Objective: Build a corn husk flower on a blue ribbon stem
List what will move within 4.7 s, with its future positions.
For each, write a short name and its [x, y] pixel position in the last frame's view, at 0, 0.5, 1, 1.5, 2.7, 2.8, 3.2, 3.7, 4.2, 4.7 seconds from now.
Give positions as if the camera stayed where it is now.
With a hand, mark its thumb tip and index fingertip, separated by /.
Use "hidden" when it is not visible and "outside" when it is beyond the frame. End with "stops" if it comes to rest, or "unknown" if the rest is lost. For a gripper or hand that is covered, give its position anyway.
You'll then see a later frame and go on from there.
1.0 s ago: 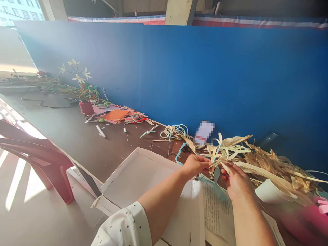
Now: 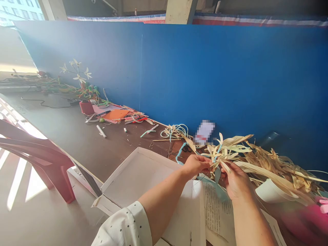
right hand: [219, 160]/[220, 160] [219, 160]/[220, 159] [220, 160]/[221, 162] [219, 160]/[220, 159] [222, 160]/[220, 157] [222, 160]/[221, 158] [222, 161]/[222, 158] [222, 161]/[221, 158] [222, 162]/[222, 158] [227, 161]/[230, 159]

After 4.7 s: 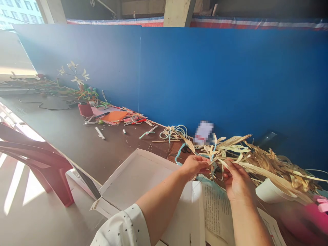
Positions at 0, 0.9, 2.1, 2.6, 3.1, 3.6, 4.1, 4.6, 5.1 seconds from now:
left hand: [215, 162]/[210, 164] [214, 163]/[211, 166] [214, 163]/[212, 165] [215, 163]/[212, 164] [214, 163]/[211, 164] [213, 164]/[210, 164] [213, 167]/[212, 167] [215, 168]/[212, 168] [217, 168]/[212, 168]
right hand: [225, 161]/[228, 159] [222, 163]/[221, 159] [223, 162]/[222, 161] [222, 162]/[221, 160] [226, 161]/[226, 161] [223, 162]/[222, 161] [218, 163]/[221, 161] stops

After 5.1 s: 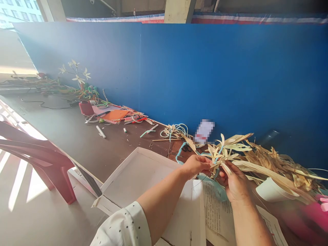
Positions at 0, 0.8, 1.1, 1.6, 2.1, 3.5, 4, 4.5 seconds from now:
right hand: [220, 161]/[222, 159] [219, 163]/[221, 160] [218, 162]/[220, 160] [219, 166]/[216, 161] [217, 166]/[217, 162] [218, 166]/[216, 163] [217, 166]/[216, 163] [216, 168]/[216, 162]

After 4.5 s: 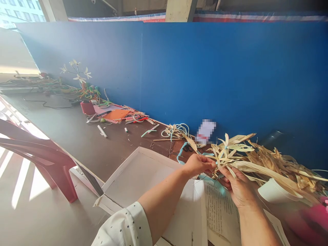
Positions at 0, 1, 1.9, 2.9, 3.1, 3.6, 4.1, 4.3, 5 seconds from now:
left hand: [221, 167]/[216, 167] [221, 167]/[215, 166] [220, 167]/[216, 167] [215, 165]/[214, 165] [213, 164]/[213, 165] [211, 164]/[213, 168] [211, 164]/[216, 167] [213, 164]/[218, 166] [217, 164]/[219, 164]
right hand: [218, 168]/[218, 163] [225, 167]/[221, 164] [219, 166]/[217, 161] [218, 167]/[218, 164] [219, 167]/[218, 163] [220, 167]/[219, 164] [220, 165]/[220, 165] [222, 166]/[220, 164] [224, 170]/[220, 165]

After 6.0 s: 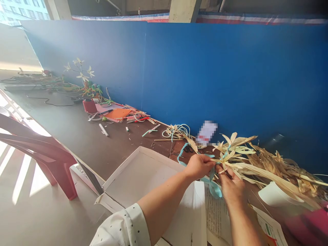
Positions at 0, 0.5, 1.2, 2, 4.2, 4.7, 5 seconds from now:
left hand: [215, 163]/[216, 165] [214, 165]/[214, 166] [213, 163]/[212, 166] [212, 163]/[209, 164] [224, 173]/[217, 163] [215, 168]/[216, 163] [220, 165]/[217, 161]
right hand: [216, 165]/[217, 163] [216, 166]/[217, 166] [218, 166]/[218, 164] [213, 165]/[214, 163] [227, 166]/[226, 163] stops

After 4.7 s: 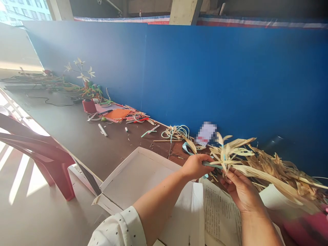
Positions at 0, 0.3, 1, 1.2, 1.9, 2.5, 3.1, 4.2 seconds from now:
left hand: [214, 170]/[215, 165] [219, 167]/[216, 162] [217, 166]/[215, 162] [217, 165]/[216, 162] [223, 167]/[218, 168] [222, 164]/[216, 166] [218, 166]/[215, 166] [223, 169]/[217, 171]
right hand: [225, 170]/[223, 165] [224, 170]/[225, 166] [217, 167]/[219, 164] [217, 166]/[219, 164] [217, 166]/[218, 166] [218, 166]/[218, 166] [221, 166]/[224, 167] [228, 167]/[229, 166]

